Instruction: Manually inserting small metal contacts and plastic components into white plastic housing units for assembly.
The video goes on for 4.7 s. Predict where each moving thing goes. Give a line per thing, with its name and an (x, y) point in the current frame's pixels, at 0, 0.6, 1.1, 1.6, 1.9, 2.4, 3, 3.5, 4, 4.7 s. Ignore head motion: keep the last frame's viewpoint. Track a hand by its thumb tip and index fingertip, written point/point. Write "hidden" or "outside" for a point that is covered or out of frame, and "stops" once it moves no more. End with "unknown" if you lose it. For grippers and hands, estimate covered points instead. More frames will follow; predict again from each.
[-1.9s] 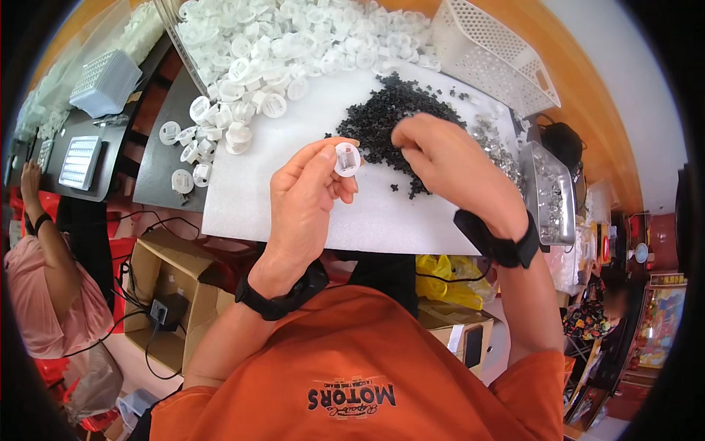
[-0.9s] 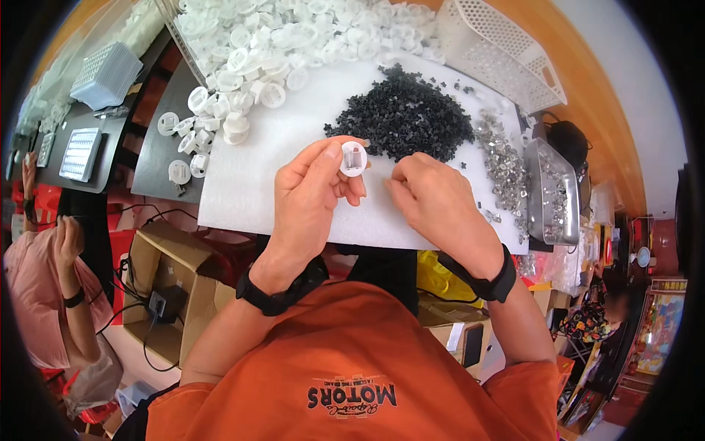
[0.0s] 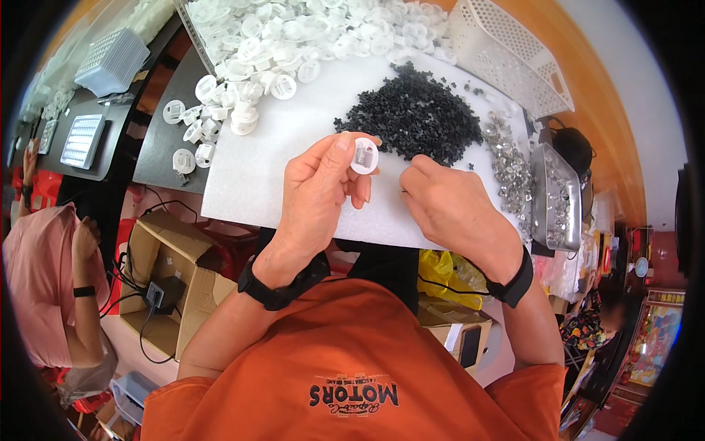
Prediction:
white round plastic housing: (363, 155) (370, 169) (372, 167) (380, 178) (385, 177) (387, 186) (394, 187) (390, 195) (393, 191) hidden
small black plastic piece: hidden (377, 156) (371, 154) (380, 164) (385, 170) (385, 180) (393, 183) hidden hidden hidden
left hand: (343, 138)/(376, 144) (348, 132)/(376, 169) (356, 125)/(369, 182) (369, 133)/(381, 182) (375, 147)/(390, 176) (380, 183)/(402, 180) (385, 186)/(403, 191) (389, 189)/(399, 194) (390, 188)/(402, 188) (403, 194)/(410, 184)
right hand: (419, 195)/(423, 192) (390, 159)/(394, 165) (387, 159)/(393, 155) (383, 168)/(393, 167) (396, 178)/(406, 183) (399, 186)/(413, 195) (404, 190)/(412, 197) (400, 196)/(406, 204) (404, 193)/(407, 202) (504, 31)/(502, 44)

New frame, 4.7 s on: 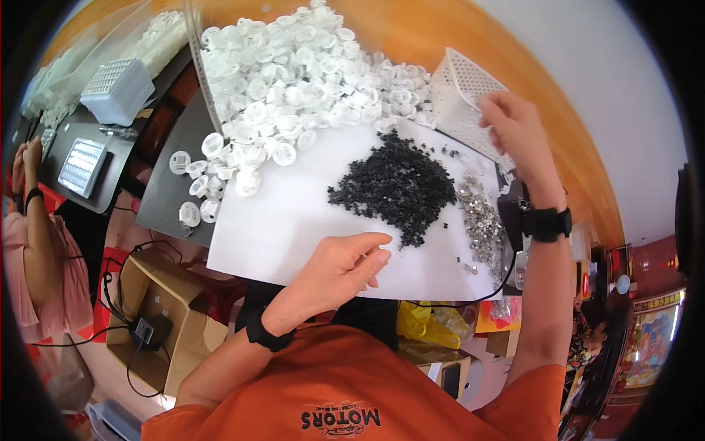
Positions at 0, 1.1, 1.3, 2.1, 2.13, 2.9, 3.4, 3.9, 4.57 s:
white round plastic housing: hidden (372, 237) (370, 237) (401, 249) (402, 249) (390, 248) stops
left hand: (385, 254)/(391, 243) (370, 242)/(377, 211) (372, 241)/(379, 219) (399, 255)/(406, 241) (398, 253)/(406, 240) (386, 244)/(392, 237) unknown
right hand: (477, 102)/(475, 113) (385, 230)/(383, 235) (394, 233)/(396, 242) (479, 253)/(473, 252) (487, 254)/(482, 253) (478, 272)/(478, 264) (482, 275)/(483, 271) (480, 269)/(481, 266) (480, 269)/(475, 259)

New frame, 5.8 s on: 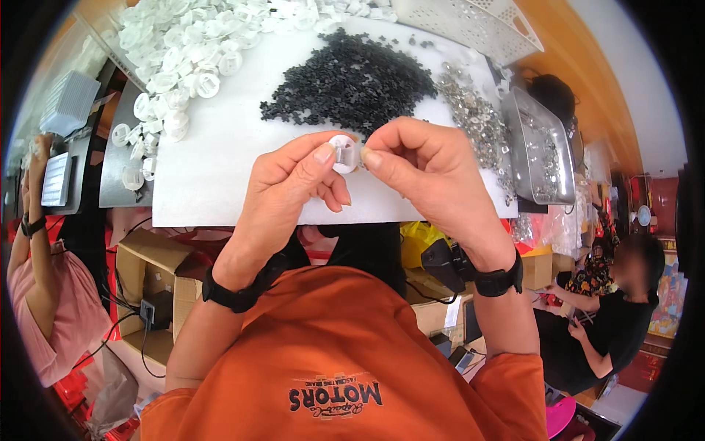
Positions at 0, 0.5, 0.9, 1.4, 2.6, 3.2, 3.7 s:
white round plastic housing: (343, 154) (333, 152) (324, 149) (327, 153) (298, 148) (269, 137) (286, 141)
small metal contact: (361, 155) (369, 151) (420, 140) (328, 159) (297, 150) (269, 139) (286, 143)
left hand: (327, 146)/(352, 142) (312, 146)/(345, 136) (297, 135)/(338, 128) (298, 139)/(340, 138) (266, 136)/(313, 129) (239, 136)/(281, 120) (256, 139)/(292, 125)
right hand: (371, 154)/(373, 163) (374, 147)/(373, 151) (430, 136)/(435, 136) (346, 160)/(347, 142) (314, 145)/(321, 156) (388, 114)/(387, 109) (385, 160)/(380, 153)

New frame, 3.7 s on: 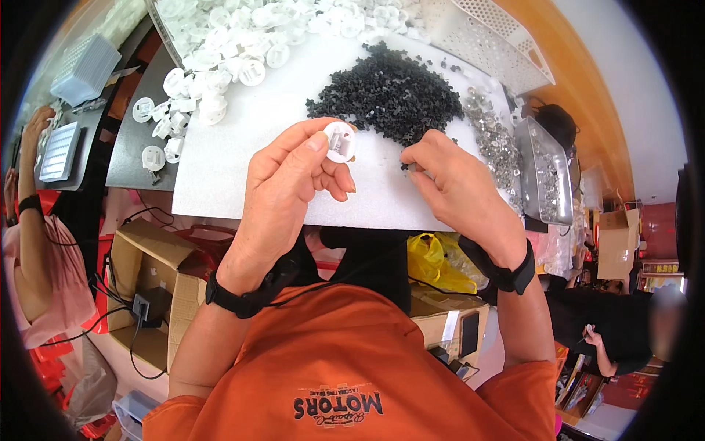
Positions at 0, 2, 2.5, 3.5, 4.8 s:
small black plastic piece: hidden (405, 164) (394, 175) (395, 188) (394, 174)
left hand: (311, 134)/(344, 127) (310, 136)/(341, 128) (307, 138)/(335, 129) (310, 136)/(341, 127) (320, 140)/(352, 148)
right hand: (420, 173)/(415, 166) (418, 177)/(421, 176) (404, 182)/(410, 176) (408, 191)/(411, 189) (401, 167)/(401, 177)

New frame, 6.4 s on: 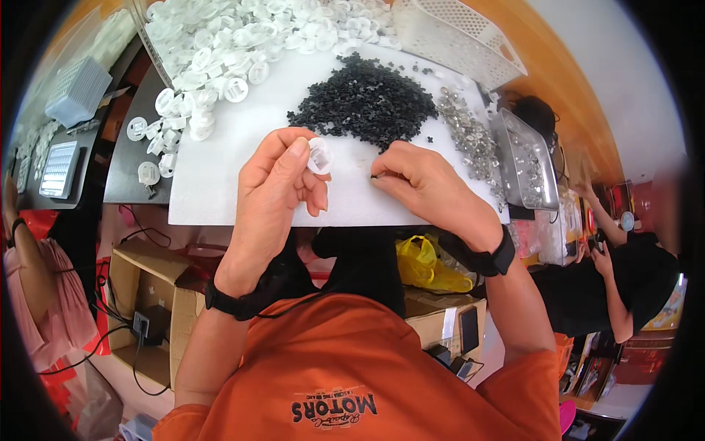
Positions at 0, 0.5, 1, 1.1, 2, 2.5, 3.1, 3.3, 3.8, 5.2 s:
white round plastic housing: (319, 155) (319, 156) (322, 156) (320, 156) (324, 159) (322, 158) (321, 159) (321, 159) (322, 163) (338, 173)
small black plastic piece: (373, 176) (368, 176) (357, 168) (353, 166) (325, 147) (320, 147) (318, 147) (317, 148) hidden (336, 169)
left hand: (296, 139)/(320, 140) (296, 140)/(320, 144) (299, 140)/(324, 143) (296, 140)/(322, 143) (295, 132)/(322, 173) (294, 130)/(323, 173) (294, 131)/(323, 169) (294, 130)/(325, 167) (297, 134)/(327, 175) (327, 172)/(349, 162)
right hand: (384, 183)/(383, 175) (382, 183)/(381, 177) (387, 182)/(388, 177) (384, 184)/(385, 179) (336, 148)/(340, 153) (335, 145)/(340, 144) (332, 148)/(339, 146) (334, 148)/(338, 147) (327, 149)/(333, 147) (352, 173)/(363, 181)

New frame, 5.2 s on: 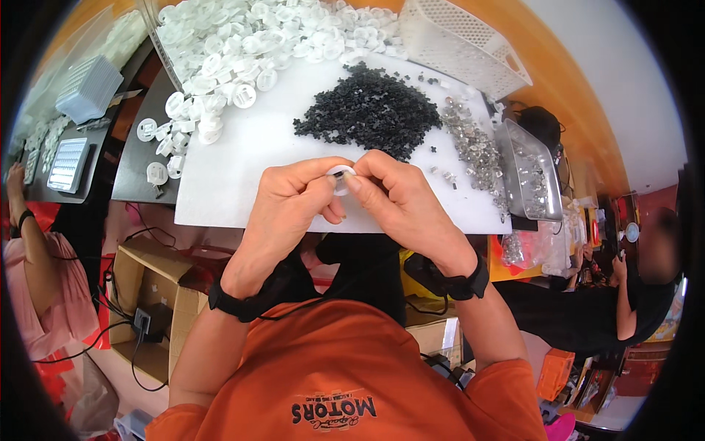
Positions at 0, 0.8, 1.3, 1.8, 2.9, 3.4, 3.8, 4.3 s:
white round plastic housing: (266, 79) (266, 79) (266, 79) (266, 79) (272, 79) (291, 88) (352, 167) (359, 180)
left hand: (329, 179)/(351, 169) (341, 178)/(355, 179) (338, 184)/(358, 172) (350, 185)/(357, 175) (357, 194)/(366, 180) (351, 187)/(362, 177) (352, 187)/(350, 146) (347, 191)/(360, 171)
right hand: (354, 180)/(365, 187) (354, 185)/(363, 193) (357, 182)/(364, 191) (359, 186)/(374, 196) (279, 82)/(277, 67) (309, 84)/(330, 92) (365, 165)/(371, 178) (368, 180)/(373, 191)

